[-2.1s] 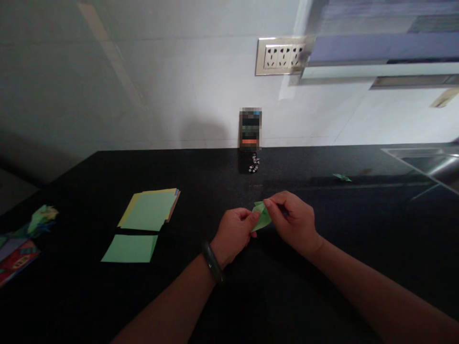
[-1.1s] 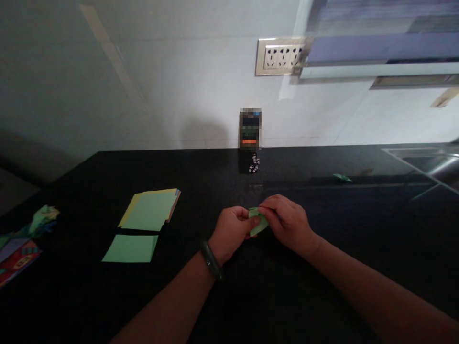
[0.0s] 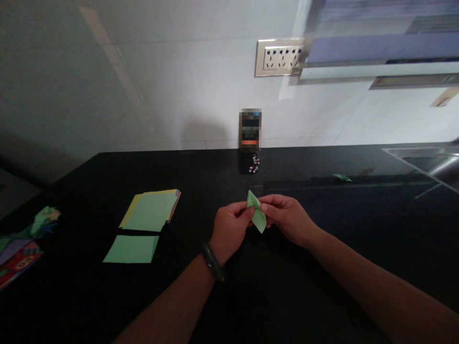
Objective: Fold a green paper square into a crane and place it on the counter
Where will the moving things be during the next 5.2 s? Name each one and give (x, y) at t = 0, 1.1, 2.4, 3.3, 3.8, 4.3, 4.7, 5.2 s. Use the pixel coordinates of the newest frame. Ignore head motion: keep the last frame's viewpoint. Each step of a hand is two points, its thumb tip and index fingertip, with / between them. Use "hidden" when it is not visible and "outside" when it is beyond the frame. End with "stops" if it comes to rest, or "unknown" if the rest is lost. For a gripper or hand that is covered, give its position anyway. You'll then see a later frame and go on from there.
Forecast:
folded green origami paper: (257, 212) (258, 213) (254, 212) (255, 205) (256, 216) (254, 222) (253, 225) (256, 226)
left hand: (256, 208)/(260, 204) (261, 211)/(263, 214) (253, 203)/(257, 210) (254, 205)/(251, 206) (255, 204)/(257, 206) (255, 206)/(258, 207) (257, 207)/(257, 209) (260, 208)/(259, 212)
right hand: (259, 208)/(255, 205) (259, 206)/(261, 213) (259, 202)/(263, 219) (257, 210)/(260, 211) stops

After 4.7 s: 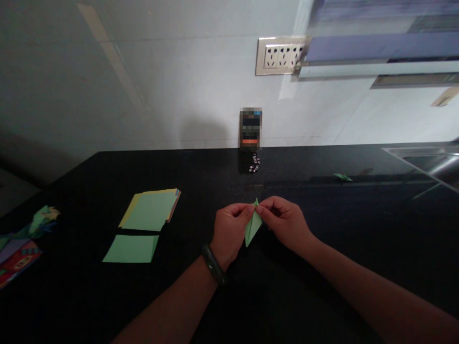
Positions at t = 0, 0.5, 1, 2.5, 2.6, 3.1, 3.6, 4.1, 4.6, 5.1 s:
left hand: (257, 207)/(257, 209) (260, 208)/(259, 211) (262, 212)/(261, 213) (258, 210)/(257, 213) (260, 211)/(257, 213) (259, 212)/(258, 213) (259, 214)/(259, 216) (259, 216)/(260, 219) (262, 216)/(261, 218) (260, 214)/(259, 216)

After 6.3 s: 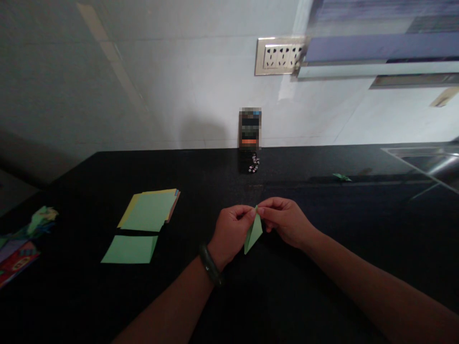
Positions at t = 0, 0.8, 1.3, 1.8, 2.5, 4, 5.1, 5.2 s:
folded green origami paper: (254, 231) (258, 232) (256, 232) (256, 234) (256, 237) (253, 209) stops
left hand: (258, 212)/(262, 217) (264, 215)/(265, 218) (263, 218)/(265, 223) (262, 215)/(262, 222) (264, 216)/(265, 223) (252, 205)/(245, 200) (248, 201)/(253, 207) (247, 200)/(252, 206)
right hand: (257, 211)/(258, 212) (258, 208)/(260, 210) (262, 200)/(262, 206) (257, 209)/(257, 215) (254, 212)/(258, 217) (255, 212)/(261, 215) (265, 209)/(255, 204) (263, 208)/(257, 204)

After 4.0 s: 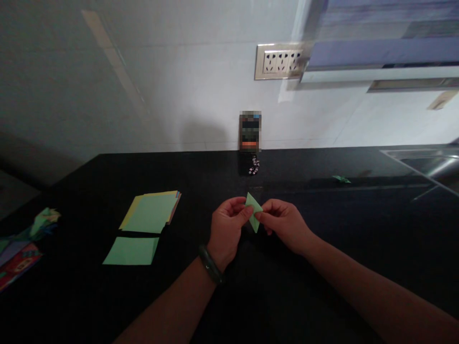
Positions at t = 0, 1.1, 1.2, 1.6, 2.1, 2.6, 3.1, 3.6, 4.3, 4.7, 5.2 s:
left hand: (253, 207)/(246, 202) (249, 203)/(254, 209) (247, 202)/(252, 208) (248, 205)/(249, 208) (247, 203)/(249, 203) (252, 204)/(250, 204) (247, 204)/(247, 204) (246, 205)/(246, 205) (251, 211)/(255, 211) stops
right hand: (256, 214)/(261, 218) (265, 212)/(255, 206) (263, 211)/(258, 206) (259, 214)/(257, 212) (256, 219)/(254, 211) (254, 221)/(254, 211) (260, 221)/(255, 206) (258, 228)/(253, 217) (257, 228)/(257, 225) (258, 226)/(257, 226) (260, 224)/(255, 226)

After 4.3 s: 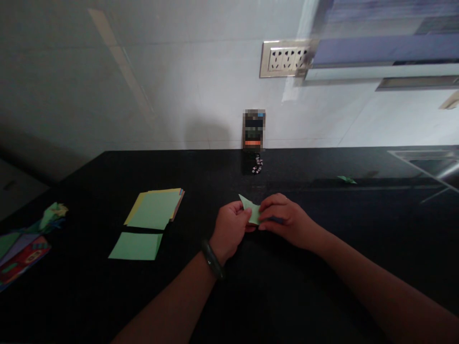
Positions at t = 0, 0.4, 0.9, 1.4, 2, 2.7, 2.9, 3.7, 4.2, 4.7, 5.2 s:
folded green origami paper: (252, 210) (252, 211) (251, 210) (251, 211) (261, 223) (263, 216) (264, 216) (265, 216) (263, 213) stops
left hand: (255, 209)/(258, 209) (255, 210)/(258, 210) (254, 210)/(257, 209) (254, 209)/(259, 209) (258, 211)/(266, 212) (256, 208)/(263, 208) (257, 209)/(263, 209) (260, 207)/(266, 209) (256, 203)/(263, 207) (262, 208)/(266, 211) (260, 204)/(255, 194)
right hand: (261, 226)/(260, 224) (261, 224)/(260, 224) (264, 222)/(258, 224) (261, 224)/(255, 224) (265, 217)/(257, 219) (263, 211)/(262, 215) (264, 209)/(265, 216) (265, 205)/(272, 219) (264, 208)/(266, 214) (266, 208)/(269, 215) (266, 206)/(266, 211)

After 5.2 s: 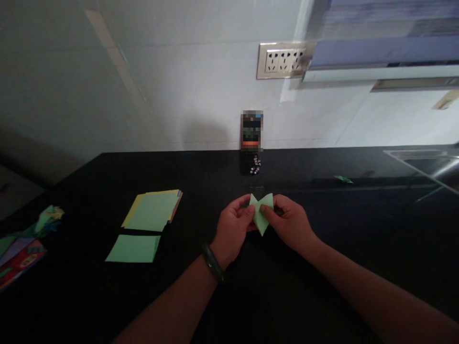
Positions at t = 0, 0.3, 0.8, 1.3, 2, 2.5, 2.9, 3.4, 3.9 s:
folded green origami paper: (260, 212) (261, 214) (263, 218) (258, 218) (262, 220) (262, 222) (261, 221) (258, 219) (257, 217)
left hand: (258, 205)/(252, 195) (259, 206)/(259, 207) (261, 211)/(261, 213) (257, 208)/(258, 213) (268, 214)/(264, 216) (266, 212)/(264, 220) (262, 213)/(261, 220) (259, 212)/(261, 216) (258, 210)/(263, 209)
right hand: (263, 207)/(264, 212) (263, 207)/(263, 212) (263, 207)/(264, 214) (262, 214)/(259, 213) (264, 207)/(262, 213) (265, 206)/(261, 202) (267, 204)/(263, 208) (266, 205)/(261, 203) (261, 216)/(258, 212)

